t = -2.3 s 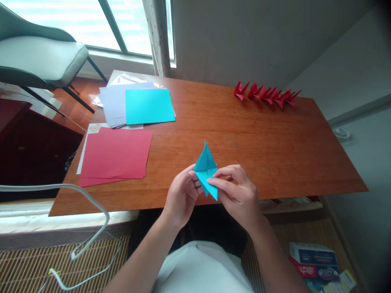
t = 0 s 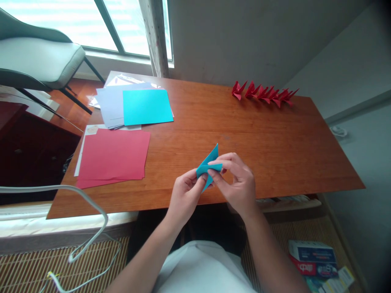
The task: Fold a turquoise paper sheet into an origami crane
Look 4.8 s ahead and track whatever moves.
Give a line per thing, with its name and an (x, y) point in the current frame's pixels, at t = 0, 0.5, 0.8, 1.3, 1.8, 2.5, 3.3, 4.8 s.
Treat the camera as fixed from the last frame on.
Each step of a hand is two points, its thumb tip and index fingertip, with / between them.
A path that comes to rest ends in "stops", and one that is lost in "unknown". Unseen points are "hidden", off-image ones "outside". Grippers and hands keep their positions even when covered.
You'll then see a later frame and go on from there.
folded turquoise origami paper: (208, 168) (205, 171) (204, 168) (202, 167) (206, 167) (204, 175) (204, 164) (207, 156)
left hand: (213, 175)/(217, 173) (203, 171)/(201, 186) (201, 170)/(198, 186) (196, 165)/(204, 177) (208, 174)/(214, 170) (205, 181)/(205, 182) (205, 171)/(204, 173) (200, 165)/(206, 162)
right hand: (212, 170)/(208, 167) (210, 176)/(197, 176) (211, 177)/(199, 172) (215, 182)/(200, 175) (208, 172)/(206, 170) (205, 177)/(203, 181) (211, 167)/(209, 169) (211, 165)/(208, 163)

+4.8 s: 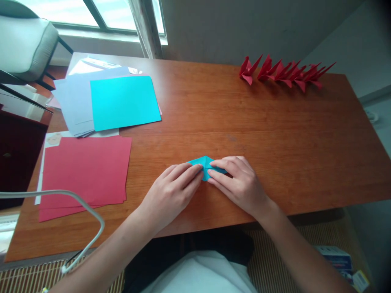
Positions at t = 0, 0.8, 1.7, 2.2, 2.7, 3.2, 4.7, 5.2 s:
left hand: (197, 182)/(205, 177) (197, 179)/(204, 173) (202, 170)/(202, 173) (202, 169)/(201, 173) (199, 172)/(201, 175) (199, 175)/(202, 177) (201, 168)/(199, 173) (203, 169)/(199, 173)
right hand: (212, 180)/(208, 177) (213, 178)/(206, 175) (212, 171)/(211, 175) (212, 169)/(213, 174) (214, 175)/(212, 180) (213, 176)/(209, 180) (212, 171)/(212, 175) (211, 171)/(211, 175)

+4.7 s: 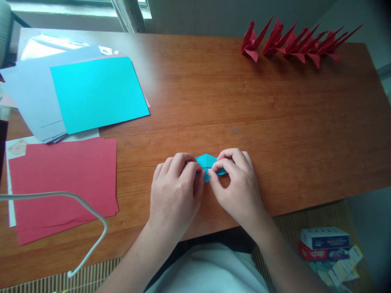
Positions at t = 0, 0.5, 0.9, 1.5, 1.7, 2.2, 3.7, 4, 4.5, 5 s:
folded turquoise origami paper: (206, 166) (207, 165) (206, 165) (207, 165) (207, 165) (204, 167) (204, 169) (205, 169) (204, 173) (203, 177)
left hand: (201, 169)/(199, 174) (203, 170)/(199, 175) (202, 171)/(199, 174) (202, 170)/(199, 171) (203, 171)/(201, 171) (186, 171)/(193, 165) (201, 210)/(206, 186) (205, 199)/(206, 172) (205, 203)/(205, 175) (204, 199)/(199, 174)
right hand: (214, 171)/(215, 175) (213, 170)/(214, 175) (213, 171)/(212, 170) (216, 171)/(213, 167) (211, 169)/(209, 167) (212, 170)/(210, 168) (217, 168)/(213, 159) (217, 169)/(211, 162) (215, 174)/(208, 169) (211, 183)/(206, 168)

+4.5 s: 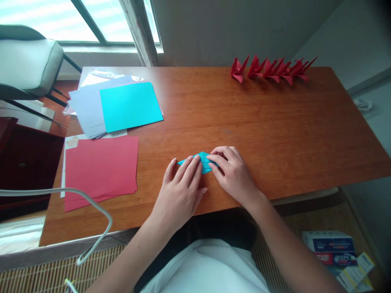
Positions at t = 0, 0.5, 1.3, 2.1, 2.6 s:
left hand: (204, 186)/(204, 164) (203, 182)/(199, 163) (191, 178)/(201, 167) (196, 179)/(200, 175) (197, 174)/(200, 172)
right hand: (212, 163)/(207, 160) (209, 170)/(205, 159) (214, 185)/(203, 175) (209, 175)/(202, 174) (208, 174)/(202, 174)

